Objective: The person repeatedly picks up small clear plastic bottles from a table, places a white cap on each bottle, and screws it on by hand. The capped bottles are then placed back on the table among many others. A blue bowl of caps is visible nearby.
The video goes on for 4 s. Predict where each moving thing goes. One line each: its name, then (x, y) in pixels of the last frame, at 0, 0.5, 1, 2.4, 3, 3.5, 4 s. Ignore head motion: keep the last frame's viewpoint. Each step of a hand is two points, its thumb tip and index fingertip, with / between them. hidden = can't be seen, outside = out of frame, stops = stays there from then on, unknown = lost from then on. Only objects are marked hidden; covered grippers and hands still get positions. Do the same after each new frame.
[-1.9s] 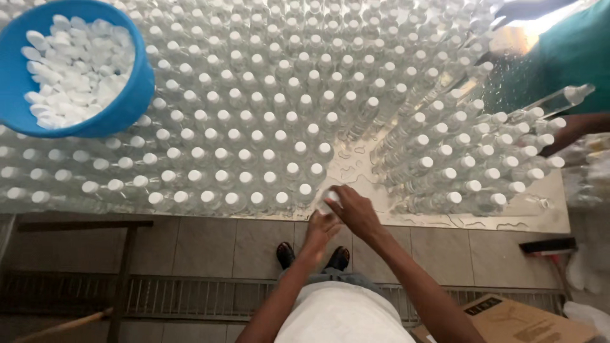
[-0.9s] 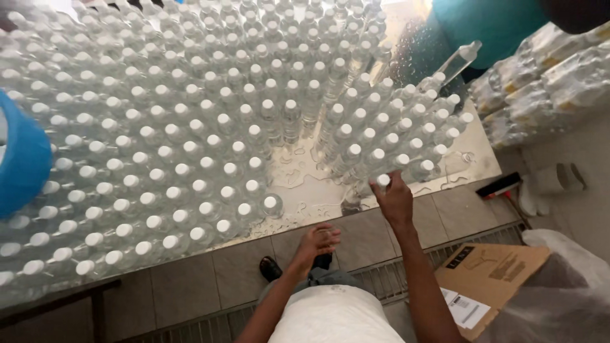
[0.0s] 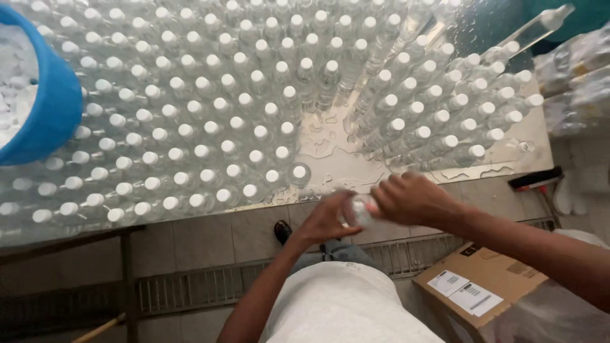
clear bottle with white cap: (357, 211) (351, 198) (361, 200) (382, 201) (361, 197) (384, 200) (352, 178)
left hand: (364, 231)/(360, 194) (360, 215)/(353, 183) (363, 219)/(365, 187) (374, 221)/(374, 192) (360, 195)/(370, 182) (387, 216)/(373, 190) (367, 185)/(344, 161)
right hand: (370, 210)/(387, 198) (373, 197)/(376, 180) (374, 198)/(386, 179) (394, 182)/(395, 189) (401, 180)/(404, 198) (393, 179)/(405, 187) (350, 173)/(357, 163)

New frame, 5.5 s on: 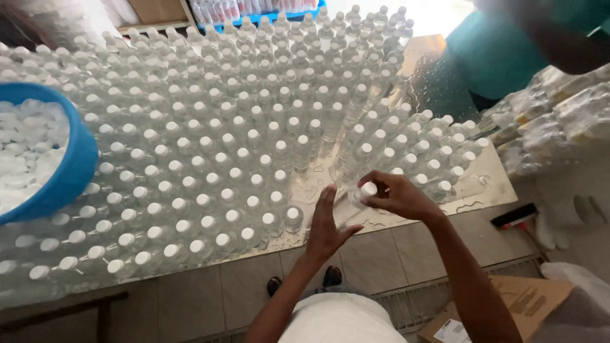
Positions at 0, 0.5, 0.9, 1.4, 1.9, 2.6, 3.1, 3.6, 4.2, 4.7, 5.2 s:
clear bottle with white cap: (351, 203) (340, 205) (338, 206) (344, 204) (343, 202) (352, 216) (364, 228) (363, 218) (344, 227) (326, 236) (370, 241)
left hand: (363, 223)/(336, 185) (344, 228)/(331, 211) (344, 227)/(328, 210) (359, 215)/(340, 189) (355, 215)/(339, 189) (358, 230)/(348, 201) (363, 248)/(361, 220) (371, 240)/(365, 207) (345, 250)/(345, 217) (331, 252)/(332, 223) (360, 262)/(365, 230)
right hand: (363, 203)/(361, 185) (363, 196)/(349, 185) (356, 194)/(346, 185) (352, 195)/(357, 184) (361, 198)/(346, 178) (353, 204)/(378, 211) (367, 209)/(385, 219) (368, 207)/(379, 202) (357, 222)/(370, 216) (365, 219)/(371, 240) (384, 229)/(390, 233)

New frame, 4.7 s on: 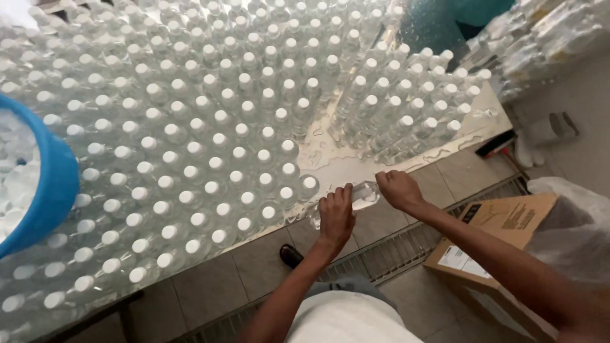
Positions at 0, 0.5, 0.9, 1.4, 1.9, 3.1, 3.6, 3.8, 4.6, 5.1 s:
clear bottle with white cap: (348, 201) (394, 198) (420, 173) (416, 179) (323, 159) (309, 141) stops
clear bottle with white cap: (393, 133) (393, 133) (393, 133) (393, 133) (393, 133) (420, 153) (424, 148) (418, 148) (363, 153) (344, 163)
left hand: (351, 215)/(349, 186) (387, 219)/(386, 186) (409, 191)/(401, 165) (416, 193)/(398, 170) (357, 165)/(317, 163) (439, 179)/(391, 141) (443, 164)/(413, 141) (439, 165)/(410, 140) (374, 172)/(348, 153) (350, 180)/(335, 169)
right hand: (380, 176)/(389, 195) (407, 183)/(411, 185) (429, 155)/(436, 157) (416, 148)/(437, 156) (315, 151)/(313, 137) (433, 148)/(421, 136) (464, 131)/(441, 115) (435, 133)/(459, 125) (386, 148)/(372, 131) (366, 156)/(354, 143)

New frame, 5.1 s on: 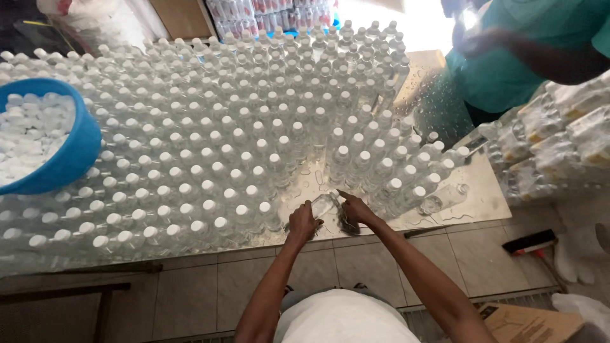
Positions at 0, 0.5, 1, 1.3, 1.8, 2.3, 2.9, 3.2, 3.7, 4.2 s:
clear bottle with white cap: (321, 206) (319, 190) (321, 200) (320, 200) (331, 192) (342, 193) (344, 195) (337, 211) (347, 198) (358, 203)
left hand: (321, 222)/(309, 209) (336, 206)/(316, 189) (322, 215)/(310, 198) (325, 217)/(308, 200) (341, 206)/(323, 186) (355, 209)/(339, 191) (346, 211)/(334, 190) (350, 232)/(341, 207) (348, 213)/(336, 190) (353, 224)/(349, 197)
right hand: (342, 205)/(336, 190) (329, 176)/(327, 171) (343, 196)/(338, 183) (336, 191)/(333, 181) (331, 169)/(357, 182) (344, 172)/(366, 183) (354, 170)/(369, 179) (343, 201)/(356, 188) (356, 173)/(370, 185) (368, 181)/(390, 193)

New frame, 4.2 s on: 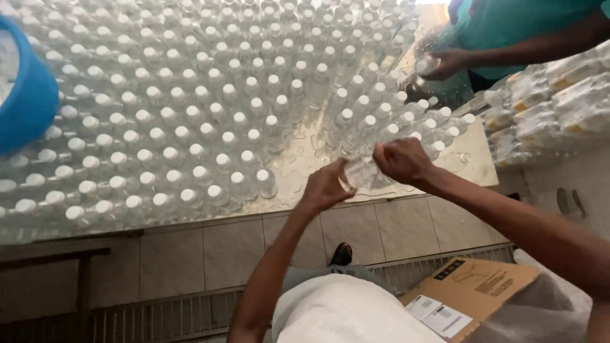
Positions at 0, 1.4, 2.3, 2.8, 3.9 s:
clear bottle with white cap: (359, 172) (286, 166) (281, 158) stops
clear bottle with white cap: hidden (386, 166) (371, 176) (362, 180) (310, 171)
left hand: (354, 194)/(349, 167) (320, 176)/(292, 169) (384, 195)/(362, 165) (370, 199)/(349, 173) (314, 187)/(299, 179)
right hand: (373, 150)/(394, 163) (276, 158)/(275, 146) (380, 173)/(376, 160) (379, 185)/(369, 166) (328, 161)/(319, 152)

